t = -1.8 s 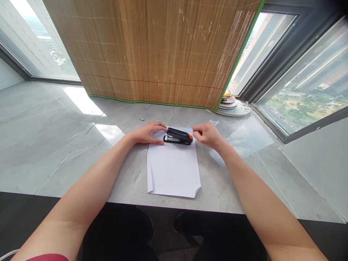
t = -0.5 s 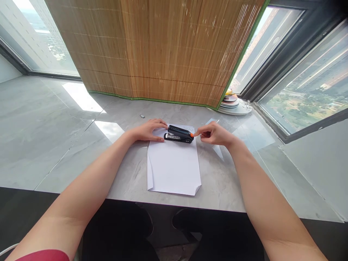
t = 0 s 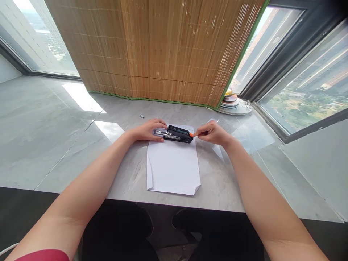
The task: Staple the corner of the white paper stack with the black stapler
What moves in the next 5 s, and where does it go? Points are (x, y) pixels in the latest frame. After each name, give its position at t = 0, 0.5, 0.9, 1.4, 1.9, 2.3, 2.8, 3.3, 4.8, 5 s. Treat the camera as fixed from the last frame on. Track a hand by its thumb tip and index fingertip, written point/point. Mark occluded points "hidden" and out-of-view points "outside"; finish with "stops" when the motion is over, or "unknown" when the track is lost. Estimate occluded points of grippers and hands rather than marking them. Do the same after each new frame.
black stapler: (179, 134) (177, 132) (180, 131) (180, 126) (186, 125) (179, 134) (173, 135) (173, 131) (180, 134) (180, 134)
left hand: (164, 142)/(169, 130) (164, 142)/(169, 131) (164, 141)/(169, 126) (156, 106)/(171, 122) (152, 111)/(151, 116) (158, 110)/(157, 108) (169, 130)/(172, 118) (171, 138)/(175, 126) (144, 113)/(146, 113) (146, 112)/(145, 111)
right hand: (197, 137)/(195, 139) (175, 139)/(173, 128) (177, 136)/(176, 128) (179, 133)/(171, 134) (183, 128)/(184, 121) (177, 138)/(175, 130) (173, 135)/(166, 127) (171, 136)/(165, 135) (202, 119)/(199, 117) (197, 121)/(192, 119)

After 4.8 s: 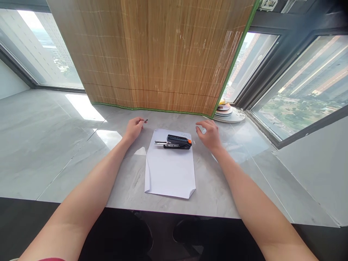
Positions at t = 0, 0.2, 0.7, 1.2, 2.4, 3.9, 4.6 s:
small strip of staples: (146, 120) (146, 123) (150, 124) (156, 127) (161, 135) (162, 138) hidden
left hand: (144, 122)/(146, 123) (146, 121)/(145, 120) (152, 121)/(151, 121) (159, 128)/(159, 126) (166, 139)/(166, 135) (167, 141)/(167, 141) (161, 141)/(161, 138)
right hand: (198, 127)/(195, 125) (194, 129)/(189, 127) (192, 131)/(187, 127) (173, 145)/(171, 137) (178, 139)/(175, 133) stops

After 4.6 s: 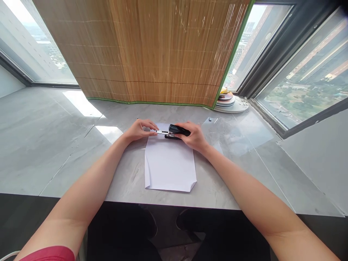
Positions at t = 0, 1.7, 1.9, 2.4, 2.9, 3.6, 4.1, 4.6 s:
black stapler: (178, 131) (166, 141) (168, 142) (199, 121) (195, 124) (197, 127) (187, 127) (183, 127)
white paper stack: (170, 158) (170, 158) (170, 158) (163, 158) (160, 162) (160, 160) (163, 165) (163, 166)
left hand: (158, 135)/(159, 132) (158, 126)/(159, 126) (158, 126)/(158, 127) (157, 123)/(158, 125) (156, 126)/(160, 125) (153, 124)/(157, 125) (156, 127)/(161, 128) (156, 127)/(161, 128)

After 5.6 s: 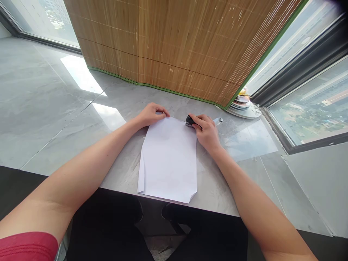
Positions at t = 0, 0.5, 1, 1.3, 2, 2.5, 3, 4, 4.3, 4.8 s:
black stapler: (191, 121) (190, 122) (205, 121) (205, 121) (176, 135) (211, 138) stops
white paper stack: (169, 159) (169, 159) (170, 159) (172, 158) (177, 155) (175, 151) (175, 150) (221, 163) stops
left hand: (165, 116)/(169, 118) (165, 117)/(169, 118) (165, 117)/(168, 119) (167, 121)/(169, 120) (164, 115)/(169, 114) (147, 115)/(153, 115) (145, 138)/(147, 128) (116, 132)/(114, 120) (68, 128)/(59, 118) (69, 127)/(60, 118)
right hand: (195, 124)/(188, 115) (193, 125)/(184, 119) (210, 120)/(207, 110) (210, 124)/(209, 111) (184, 130)/(181, 123) (197, 128)/(194, 132) (193, 142)/(185, 133) (256, 161)/(248, 157) (255, 160)/(247, 158) (254, 159)/(246, 156)

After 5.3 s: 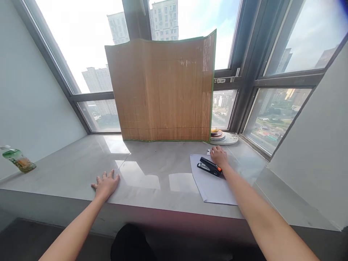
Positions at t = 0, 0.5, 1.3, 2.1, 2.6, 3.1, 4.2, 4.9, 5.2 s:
black stapler: (209, 167) (209, 167) (209, 167) (209, 167) (209, 167) (209, 167) (147, 169) (177, 170) (178, 170)
white paper stack: (212, 181) (207, 181) (140, 185) (141, 183) (141, 183) (141, 183) (146, 183) (179, 186) (181, 189)
small strip of staples: (209, 151) hidden hidden hidden (150, 152) stops
left hand: (118, 174)/(112, 171) (118, 174)/(113, 171) (118, 175)/(114, 172) (117, 175)/(113, 171) (117, 175)/(112, 171) (116, 174)/(112, 170) (144, 179)/(141, 166) (173, 180)/(170, 167) (171, 182)/(171, 168)
right hand: (211, 152)/(211, 151) (205, 154)/(204, 150) (148, 156)/(150, 151) (155, 155)/(159, 150) (197, 162)/(197, 164) (222, 161)/(231, 169) (223, 160)/(231, 168) (209, 162)/(219, 170) (180, 178)/(179, 170)

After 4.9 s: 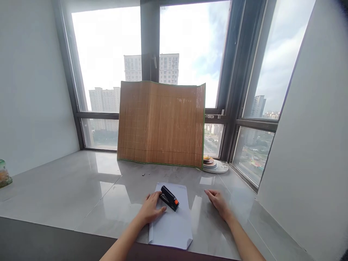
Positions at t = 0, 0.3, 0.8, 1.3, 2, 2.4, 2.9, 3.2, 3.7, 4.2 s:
black stapler: (169, 198) (170, 198) (172, 200) (174, 200) (173, 200) (174, 199) (170, 196) (170, 194) (176, 196) (176, 194)
left hand: (164, 209)/(163, 193) (163, 211)/(163, 194) (162, 211)/(163, 194) (164, 211)/(163, 195) (165, 211)/(162, 195) (164, 210)/(161, 192) (153, 189)/(158, 191) (158, 192)/(160, 193) (168, 201)/(171, 204) (172, 206)/(172, 198)
right hand: (201, 190)/(210, 199) (173, 207)/(171, 197) (178, 203)/(175, 195) (182, 199)/(188, 207) (180, 198)/(180, 194) (175, 202)/(173, 197) (175, 202)/(167, 202) (176, 199)/(170, 197) (176, 199)/(175, 195) (170, 208)/(165, 211)

